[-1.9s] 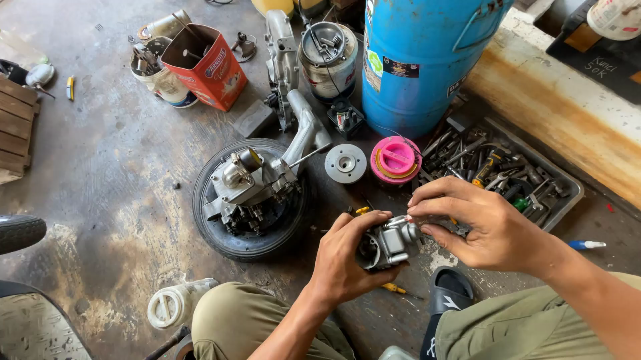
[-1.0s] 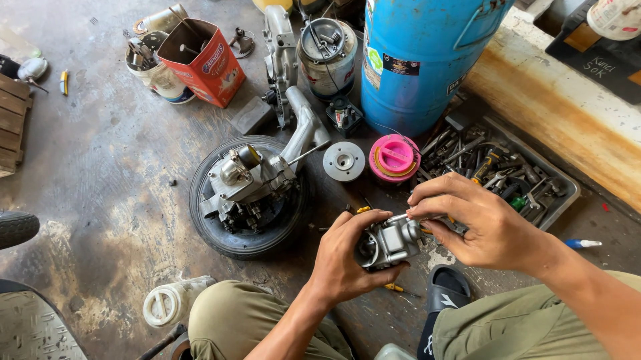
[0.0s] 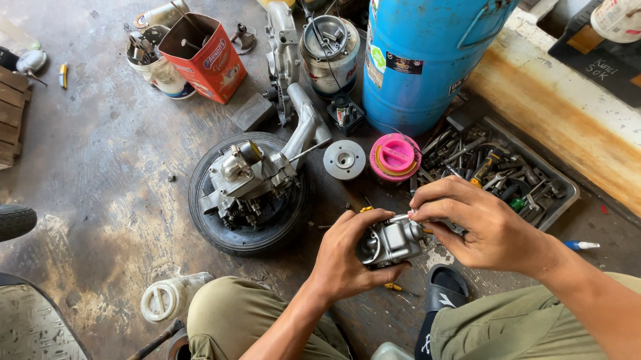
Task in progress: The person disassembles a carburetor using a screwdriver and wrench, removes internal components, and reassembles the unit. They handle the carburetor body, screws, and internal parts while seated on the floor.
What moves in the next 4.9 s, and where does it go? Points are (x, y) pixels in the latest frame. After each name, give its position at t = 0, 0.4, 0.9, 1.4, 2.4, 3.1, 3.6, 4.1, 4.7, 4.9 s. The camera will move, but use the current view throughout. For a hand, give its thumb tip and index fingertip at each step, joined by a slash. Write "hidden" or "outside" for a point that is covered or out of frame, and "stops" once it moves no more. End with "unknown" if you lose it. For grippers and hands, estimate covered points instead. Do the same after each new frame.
silver carburetor: (391, 242) (388, 240) (389, 243) (391, 242) (582, 301) (590, 311) (588, 307) (588, 303) (537, 286) (528, 286)
screwdriver with translucent handle: hidden (429, 215) (428, 220) (431, 222) outside outside outside outside (606, 284) (598, 282)
left hand: (397, 270)/(389, 217) (393, 267)/(388, 212) (391, 274)/(388, 216) (392, 268)/(390, 215) (566, 320)/(615, 278) (569, 326)/(630, 294) (568, 323)/(632, 290) (569, 321)/(631, 287) (519, 303)/(566, 266) (512, 303)/(557, 265)
right hand: (429, 229)/(421, 218) (428, 231)/(414, 209) (428, 227)/(409, 213) (432, 231)/(417, 216) outside outside outside outside (597, 287)/(599, 272) (585, 287)/(590, 272)

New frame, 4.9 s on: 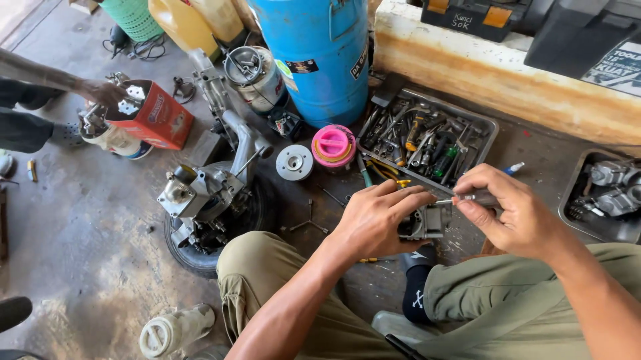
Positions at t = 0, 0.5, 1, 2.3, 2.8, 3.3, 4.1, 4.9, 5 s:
silver carburetor: (422, 222) (428, 220) (429, 219) (423, 216) (416, 216) (399, 219) (340, 248) (336, 236) (340, 236)
screwdriver with translucent handle: (469, 199) (476, 199) (477, 201) (469, 204) (463, 203) (442, 202) (372, 214) (364, 211) (368, 210)
left hand: (418, 241)/(431, 196) (426, 240)/(437, 194) (426, 239)/(441, 190) (416, 235)/(433, 184) (413, 234)/(427, 185) (399, 240)/(410, 187) (339, 268)/(336, 219) (336, 256)/(333, 208) (338, 259)/(337, 208)
right hand: (462, 207)/(460, 193) (471, 212)/(472, 190) (468, 210)/(463, 191) (463, 213)/(465, 203) (455, 213)/(457, 198) (436, 213)/(437, 200) (366, 227)/(364, 215) (356, 222)/(360, 209) (359, 222)/(362, 210)

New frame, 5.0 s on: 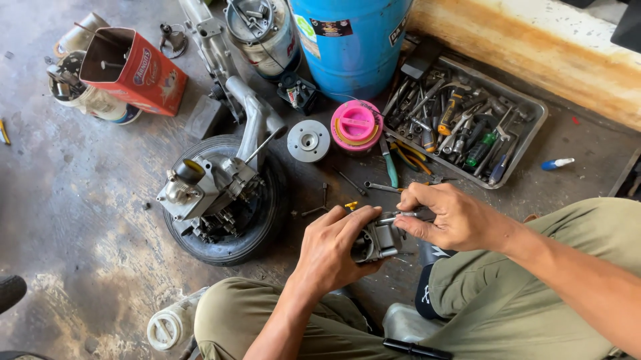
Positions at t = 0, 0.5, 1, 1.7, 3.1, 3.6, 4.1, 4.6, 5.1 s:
silver carburetor: (378, 240) (393, 241) (391, 240) (387, 217) (304, 172) (303, 162) (301, 151) (301, 155) (299, 163)
screwdriver with translucent handle: (414, 214) (428, 217) (428, 215) (437, 192) (451, 164) hidden hidden hidden hidden
left hand: (372, 262)/(378, 210) (387, 264)/(397, 212) (388, 260)/(396, 213) (383, 241)/(387, 191) (307, 179)/(285, 150) (307, 174)/(286, 152) (310, 161)/(287, 143) (308, 162)/(287, 149) (302, 170)/(290, 157)
right hand: (402, 227)/(407, 214) (416, 226)/(423, 215) (416, 223)/(423, 214) (423, 195)/(414, 192) (440, 176)/(439, 127) (385, 129)/(379, 124) (360, 123)/(354, 126) (369, 124)/(366, 128) (366, 121)/(364, 114)

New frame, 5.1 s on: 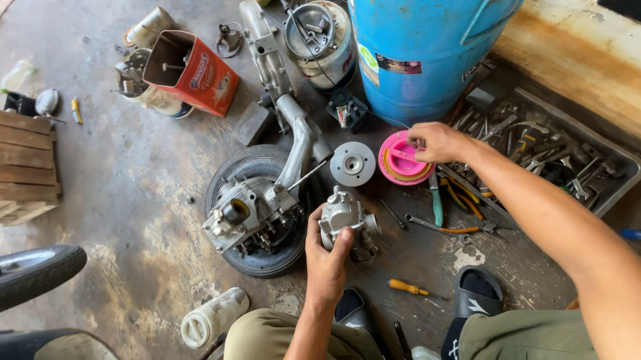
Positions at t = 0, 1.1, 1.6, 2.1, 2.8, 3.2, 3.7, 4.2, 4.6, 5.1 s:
silver carburetor: (346, 220) (370, 288) (398, 301) (398, 294) (380, 286) (389, 276) (408, 299) (409, 300) (409, 302) (406, 305)
screwdriver with translucent handle: hidden (507, 304) (498, 338) (490, 347) (487, 320) (510, 276) (517, 334) (507, 331) (505, 330) (479, 321)
small metal screw: hidden (446, 297) (431, 330) (429, 339) hidden hidden hidden hidden hidden hidden
left hand: (349, 232)/(335, 208) (364, 312)/(362, 249) (410, 334)/(392, 263) (416, 327)/(396, 260) (390, 311)/(365, 243) (405, 317)/(371, 248) (406, 336)/(401, 267) (406, 338)/(403, 270) (407, 339)/(404, 273) (406, 344)/(403, 273)
right hand: (417, 154)/(416, 146) (459, 297)/(449, 292) (444, 336)/(451, 332) (444, 338)/(438, 340) (465, 331)/(446, 325) (490, 293)/(503, 267) (483, 331)/(477, 329) (478, 332)/(465, 328) (475, 333)/(461, 324) (469, 340)/(463, 315)

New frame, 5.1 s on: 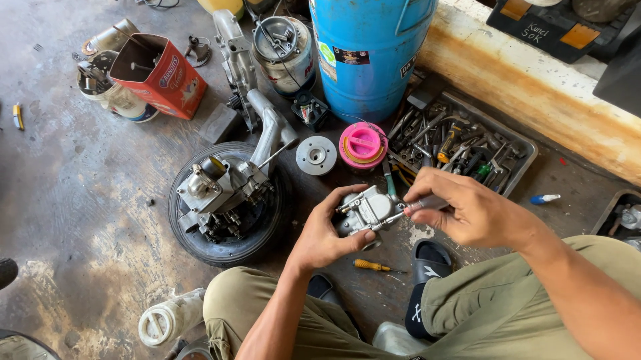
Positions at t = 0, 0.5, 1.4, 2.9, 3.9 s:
right hand: (414, 221)/(409, 203) (417, 217)/(412, 204) (419, 220)/(414, 201) (417, 233)/(409, 204) (413, 221)/(411, 219)

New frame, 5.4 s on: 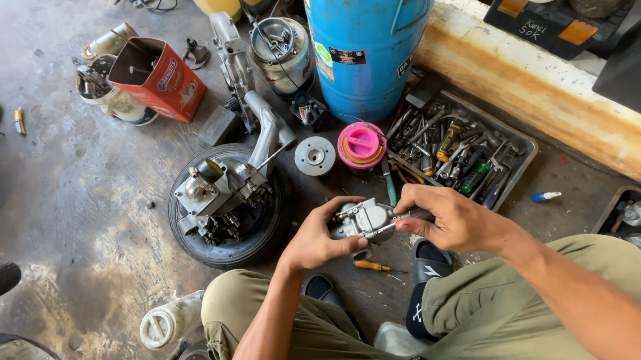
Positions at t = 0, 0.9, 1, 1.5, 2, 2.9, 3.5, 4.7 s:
silver carburetor: (364, 221) (364, 222) (365, 221) (345, 191) (328, 192) (327, 194) (311, 214) (307, 220)
screwdriver with translucent handle: (412, 216) (411, 223) (412, 222) (398, 207) (364, 223) (359, 224) (348, 238) (345, 240)
left hand: (366, 248)/(363, 203) (364, 250)/(360, 206) (364, 248)/(358, 204) (339, 196)/(316, 175) (301, 175)/(292, 167) (298, 176)/(292, 176) (278, 200)/(274, 201) (274, 210)/(269, 208)
right hand: (403, 226)/(399, 219) (403, 241)/(408, 227) (402, 240)/(407, 227) (387, 218)/(393, 203) (352, 229)/(360, 214) (352, 233)/(363, 218) (341, 249)/(349, 228) (336, 244)/(351, 238)

